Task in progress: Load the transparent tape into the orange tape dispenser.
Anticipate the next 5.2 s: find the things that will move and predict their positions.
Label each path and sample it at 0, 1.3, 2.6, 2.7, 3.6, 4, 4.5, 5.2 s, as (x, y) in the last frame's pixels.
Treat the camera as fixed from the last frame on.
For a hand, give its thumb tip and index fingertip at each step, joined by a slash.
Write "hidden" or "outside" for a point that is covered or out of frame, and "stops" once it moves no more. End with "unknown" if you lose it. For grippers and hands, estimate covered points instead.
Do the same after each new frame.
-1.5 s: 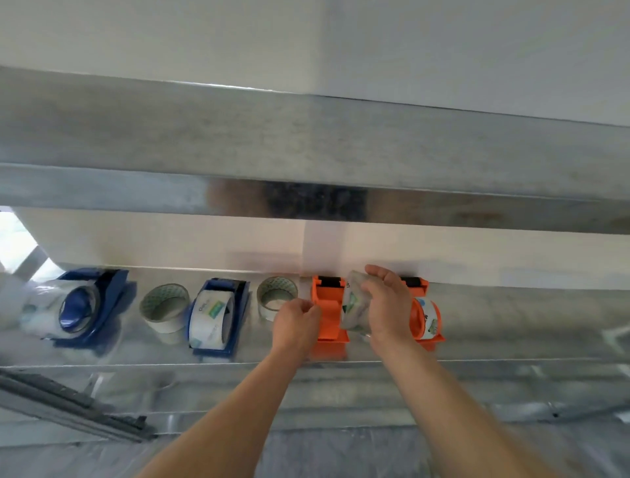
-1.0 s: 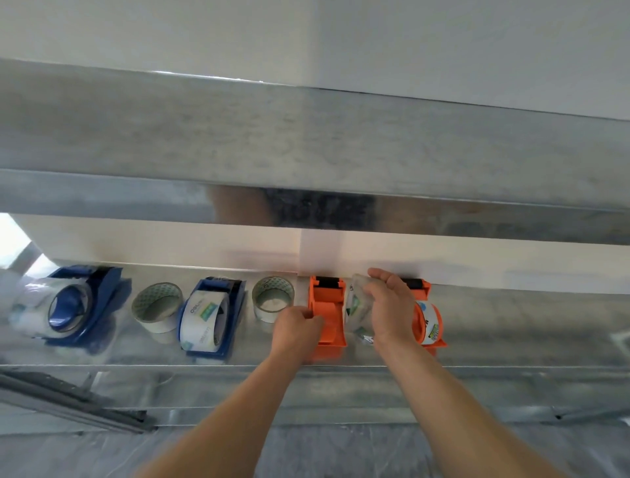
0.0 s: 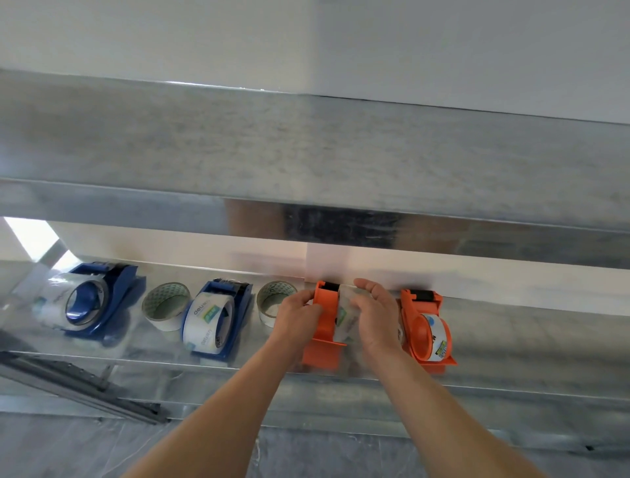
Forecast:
transparent tape roll: (348, 313) (323, 322) (323, 330) (322, 331) (329, 329) (330, 331) (329, 331) (320, 347)
left hand: (320, 311)/(338, 300) (322, 343)/(318, 332) (345, 361)/(331, 351) (344, 360)/(329, 351) (345, 355)/(333, 341) (349, 357)/(332, 343) (352, 359)/(332, 341) (332, 374)/(321, 361)
right hand: (352, 291)/(353, 280) (324, 312)/(324, 294) (322, 317)/(323, 324) (321, 312)/(323, 317) (349, 254)/(346, 269) (344, 249)/(345, 262) (346, 246)/(343, 258) (340, 274)/(341, 281)

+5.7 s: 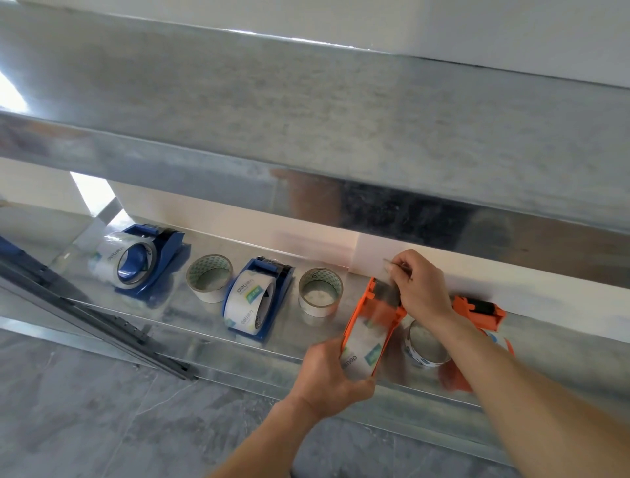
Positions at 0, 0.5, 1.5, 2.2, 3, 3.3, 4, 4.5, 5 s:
left hand: (373, 381)/(360, 366) (382, 384)/(365, 365) (382, 392)/(363, 368) stops
right hand: (389, 263)/(393, 275) (384, 262)/(386, 275) (395, 258)/(397, 269) (407, 269)/(412, 280) (390, 302)/(399, 247) (391, 306)/(390, 248) (386, 282)/(397, 243) (395, 304)/(398, 253) (399, 305)/(407, 259)

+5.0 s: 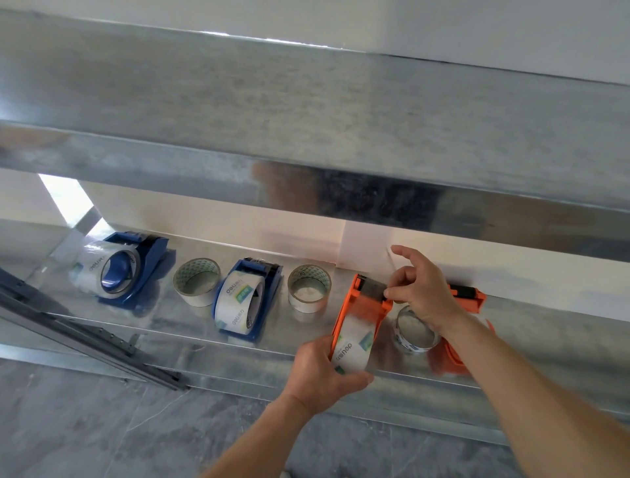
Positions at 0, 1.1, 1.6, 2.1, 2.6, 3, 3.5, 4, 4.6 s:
transparent tape roll: (353, 345) (354, 345) (354, 345) (353, 346) (354, 347) (352, 349) (351, 341) (365, 317) (366, 317)
left hand: (373, 379)/(356, 361) (372, 380)/(356, 363) (373, 380)/(356, 361) (374, 379)/(356, 360) (372, 381)/(355, 365) (371, 384)/(354, 366) (370, 377)/(354, 360) (388, 345)/(370, 333) (388, 351)/(365, 321)
right hand: (386, 294)/(391, 250) (378, 280)/(387, 239) (374, 284)/(381, 240) (363, 274)/(369, 239) (376, 261)/(386, 243) (375, 277)/(371, 269) (385, 258)/(358, 272) (389, 264)/(356, 283) (378, 263)/(360, 280)

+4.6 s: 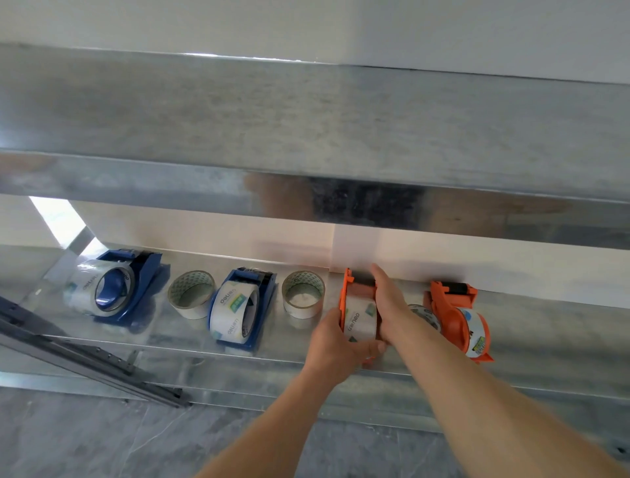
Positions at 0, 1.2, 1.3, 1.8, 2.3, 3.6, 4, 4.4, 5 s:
left hand: (384, 351)/(360, 323) (376, 341)/(355, 316) (375, 340)/(355, 317) (374, 341)/(353, 315) (374, 341)/(351, 311) (368, 341)/(339, 306) (371, 342)/(333, 301) (403, 369)/(352, 322) (461, 386)/(402, 333)
right hand: (369, 264)/(353, 283) (369, 272)/(357, 288) (367, 272)/(354, 289) (367, 273)/(356, 290) (371, 275)/(354, 294) (386, 276)/(376, 297) (397, 276)/(388, 282) (422, 291)/(410, 310) (478, 308)/(462, 325)

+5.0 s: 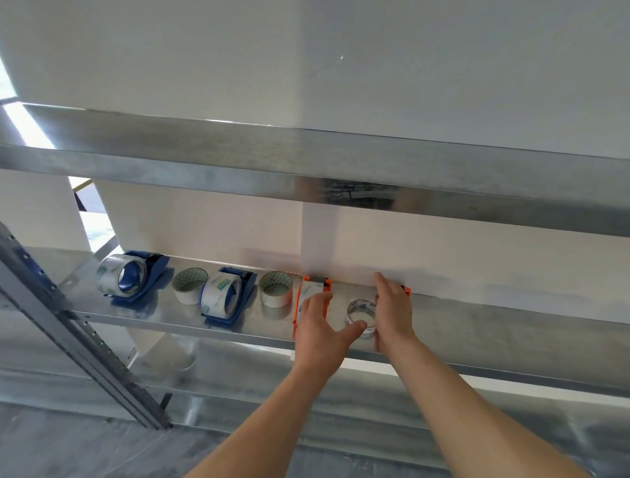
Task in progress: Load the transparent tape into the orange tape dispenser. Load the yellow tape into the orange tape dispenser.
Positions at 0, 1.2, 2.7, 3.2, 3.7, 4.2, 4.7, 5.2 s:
left hand: (364, 321)/(332, 293) (439, 328)/(417, 297) outside outside outside outside outside outside
right hand: (374, 269)/(367, 282) (491, 308)/(483, 310) outside outside outside outside outside outside

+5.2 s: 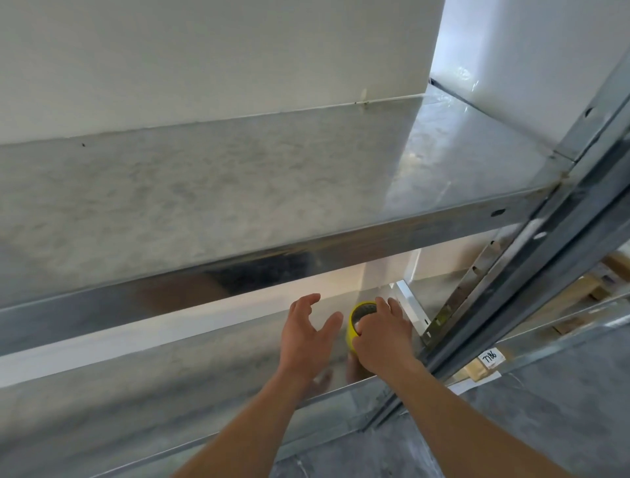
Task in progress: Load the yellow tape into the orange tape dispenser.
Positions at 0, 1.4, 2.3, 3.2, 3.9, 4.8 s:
yellow tape roll: (363, 326) (183, 400) outside outside outside outside
left hand: (336, 311)/(319, 294) (175, 436)/(179, 432) outside outside outside outside
right hand: (363, 330)/(359, 332) (170, 403)/(155, 389) outside outside outside outside

